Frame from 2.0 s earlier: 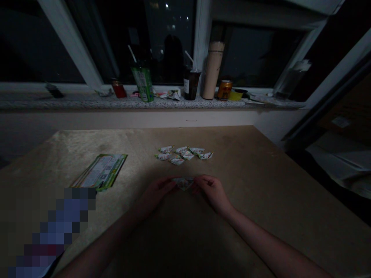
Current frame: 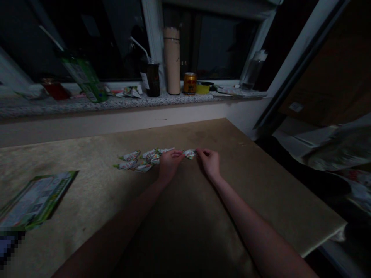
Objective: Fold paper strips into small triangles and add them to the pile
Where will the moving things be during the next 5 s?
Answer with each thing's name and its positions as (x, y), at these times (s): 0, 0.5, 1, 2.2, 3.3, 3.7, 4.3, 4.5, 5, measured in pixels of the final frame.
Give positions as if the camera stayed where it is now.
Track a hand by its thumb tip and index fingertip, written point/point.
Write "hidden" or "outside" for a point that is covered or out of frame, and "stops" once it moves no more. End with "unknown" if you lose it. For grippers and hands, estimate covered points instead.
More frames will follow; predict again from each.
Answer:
green and white printed paper sheet: (38, 199) (38, 199) (38, 199) (38, 199) (38, 199) (38, 199) (34, 210) (36, 209) (42, 206)
left hand: (185, 155)/(183, 154) (185, 155)/(183, 155) (184, 154)/(182, 155) (163, 173)/(164, 170) (92, 211)/(93, 195) (68, 219)/(46, 202) (51, 223)/(30, 212) (55, 223)/(36, 214) (55, 224)/(37, 212)
right hand: (198, 149)/(196, 152) (198, 150)/(195, 155) (197, 149)/(194, 153) (189, 159)/(185, 161) (125, 207)/(119, 196) (101, 213)/(95, 203) (64, 220)/(60, 202) (57, 231)/(50, 207) (62, 227)/(51, 213)

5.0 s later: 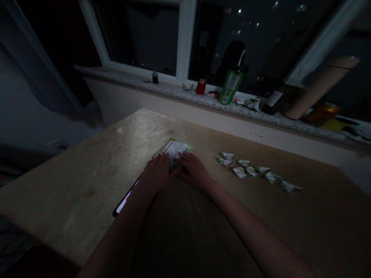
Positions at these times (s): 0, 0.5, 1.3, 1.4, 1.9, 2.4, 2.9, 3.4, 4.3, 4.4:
green and white printed paper sheet: (176, 154) (180, 157) (212, 182) (218, 186) (238, 204) (251, 216) (253, 216) (253, 209) (246, 202) (247, 202)
left hand: (177, 170)/(169, 155) (179, 170)/(170, 155) (207, 198)/(209, 178) (215, 207)/(216, 182) (232, 230)/(238, 202) (237, 242)/(250, 216) (231, 228)/(248, 211) (234, 235)/(245, 211) (239, 235)/(247, 211) (241, 239)/(249, 213)
right hand: (178, 174)/(175, 161) (185, 174)/(179, 164) (223, 201)/(211, 191) (228, 206)/(216, 196) (251, 230)/(236, 214) (262, 246)/(249, 227) (258, 247)/(250, 220) (262, 217)/(256, 220) (252, 200)/(249, 191) (252, 199)/(249, 191)

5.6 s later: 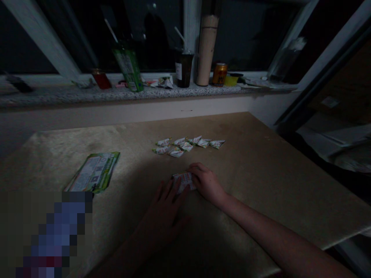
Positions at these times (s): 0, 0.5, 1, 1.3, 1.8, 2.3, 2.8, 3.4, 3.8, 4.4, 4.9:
left hand: (188, 215)/(190, 188) (186, 213)/(191, 188) (186, 213)/(190, 189) (188, 215)/(191, 188) (191, 217)/(191, 188) (194, 225)/(190, 190) (196, 239)/(188, 193) (191, 249)/(185, 195) (192, 249)/(185, 194) (187, 242)/(183, 193) (187, 233)/(184, 192)
right hand: (193, 175)/(185, 172) (194, 177)/(184, 173) (192, 177)/(184, 173) (192, 177)/(188, 172) (191, 205)/(187, 185) (194, 218)/(188, 186) (198, 216)/(187, 190) (195, 222)/(186, 193) (197, 214)/(189, 192) (203, 206)/(196, 189) (204, 203)/(195, 194)

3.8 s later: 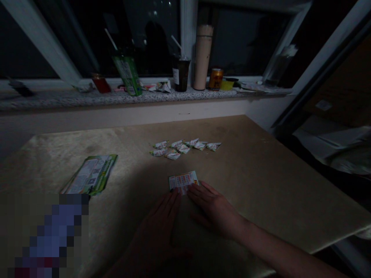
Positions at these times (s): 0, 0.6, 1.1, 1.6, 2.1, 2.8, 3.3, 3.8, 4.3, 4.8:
left hand: (188, 252)/(182, 196) (183, 244)/(180, 195) (183, 236)/(180, 194) (184, 230)/(179, 189) (179, 212)/(179, 186) (176, 200)/(178, 179) (180, 203)/(184, 192) (176, 185)/(180, 188) (180, 202)/(184, 183) (188, 219)/(187, 190)
right hand: (193, 217)/(185, 194) (198, 208)/(192, 191) (200, 205)/(191, 196) (197, 212)/(189, 203) (195, 227)/(184, 208) (198, 209)/(187, 198) (192, 204)/(187, 196) (186, 189)/(187, 190) (186, 177)/(188, 180) (187, 180)/(188, 181)

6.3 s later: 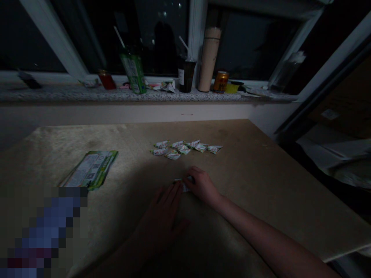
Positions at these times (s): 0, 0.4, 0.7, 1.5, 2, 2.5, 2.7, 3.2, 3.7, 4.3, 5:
left hand: (187, 219)/(185, 189) (188, 222)/(185, 188) (189, 221)/(185, 188) (189, 222)/(185, 188) (189, 223)/(188, 189) (191, 224)/(189, 188) (190, 223)/(188, 188) (177, 220)/(184, 191) (180, 215)/(183, 193) (172, 218)/(181, 193) (172, 227)/(180, 195)
right hand: (186, 179)/(185, 181) (186, 180)/(185, 181) (186, 180)/(185, 181) (187, 178)/(185, 174) (195, 177)/(193, 178) (193, 203)/(183, 192) (194, 205)/(184, 192) (194, 203)/(185, 193) (193, 203)/(185, 192) (194, 202)/(185, 193) (187, 213)/(182, 197)

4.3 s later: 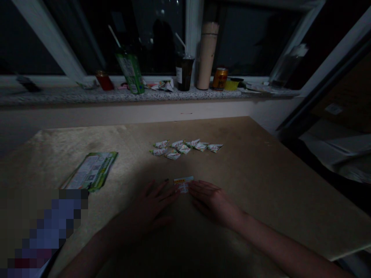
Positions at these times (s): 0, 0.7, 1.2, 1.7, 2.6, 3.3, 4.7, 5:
left hand: (173, 218)/(182, 192) (173, 227)/(181, 195) (168, 221)/(179, 195) (174, 227)/(181, 194) (175, 223)/(183, 193) (175, 221)/(184, 193) (173, 197)/(179, 183) (174, 201)/(186, 189)
right hand: (194, 202)/(185, 192) (188, 213)/(182, 196) (187, 214)/(180, 196) (187, 215)/(179, 193) (194, 203)/(188, 195) (199, 194)/(194, 195) (196, 194)/(191, 190) (198, 190)/(192, 179)

